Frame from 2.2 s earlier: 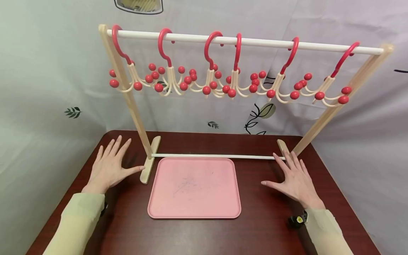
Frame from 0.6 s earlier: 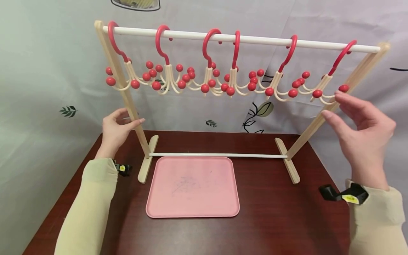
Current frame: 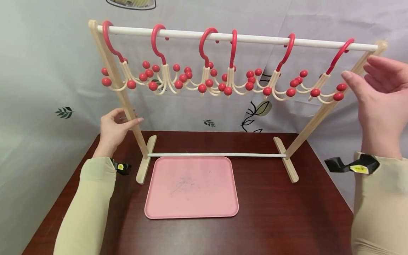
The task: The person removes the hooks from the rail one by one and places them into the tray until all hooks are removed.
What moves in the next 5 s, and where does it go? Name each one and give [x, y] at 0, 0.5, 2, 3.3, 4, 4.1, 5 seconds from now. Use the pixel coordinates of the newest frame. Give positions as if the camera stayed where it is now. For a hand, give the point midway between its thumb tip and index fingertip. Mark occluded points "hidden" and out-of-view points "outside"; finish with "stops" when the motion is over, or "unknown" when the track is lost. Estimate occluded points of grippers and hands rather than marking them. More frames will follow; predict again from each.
red and cream multi-prong hook: [324, 76] [324, 76] [339, 72] [288, 136] [232, 164] [228, 166] [187, 168]
right hand: [362, 64] [346, 55] [370, 39] [299, 124] [235, 157] [229, 160] [190, 160]

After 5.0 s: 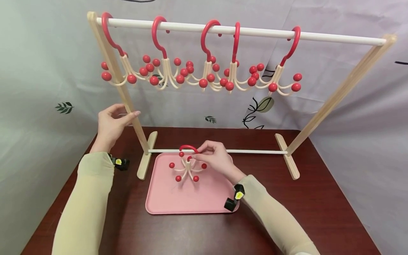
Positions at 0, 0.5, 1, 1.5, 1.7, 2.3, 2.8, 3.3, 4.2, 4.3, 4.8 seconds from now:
red and cream multi-prong hook: [188, 164] [170, 160] stops
right hand: [191, 156] [169, 154] [168, 157] [169, 150] [176, 144] [223, 136] [263, 119] [299, 82] [296, 52] [295, 50] [294, 45]

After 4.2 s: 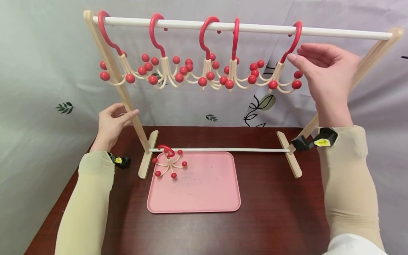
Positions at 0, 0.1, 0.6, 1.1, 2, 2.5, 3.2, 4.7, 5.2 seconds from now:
red and cream multi-prong hook: [280, 66] [280, 66] [281, 66] [284, 66] [300, 66] [281, 99] [236, 145] [193, 161] [193, 161]
right hand: [298, 48] [297, 46] [295, 41] [303, 38] [327, 38] [301, 82] [244, 137] [195, 154] [195, 154]

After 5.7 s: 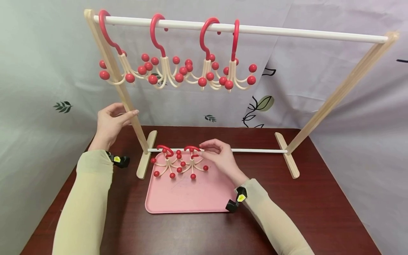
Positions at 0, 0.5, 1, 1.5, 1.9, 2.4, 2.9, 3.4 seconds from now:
right hand: [197, 150] [223, 129] [259, 104] [264, 73] [247, 50] [233, 40] [239, 37] [249, 35]

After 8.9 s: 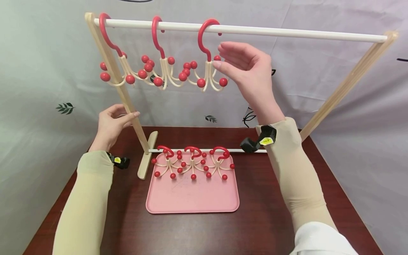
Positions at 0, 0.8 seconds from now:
right hand: [215, 53] [199, 48]

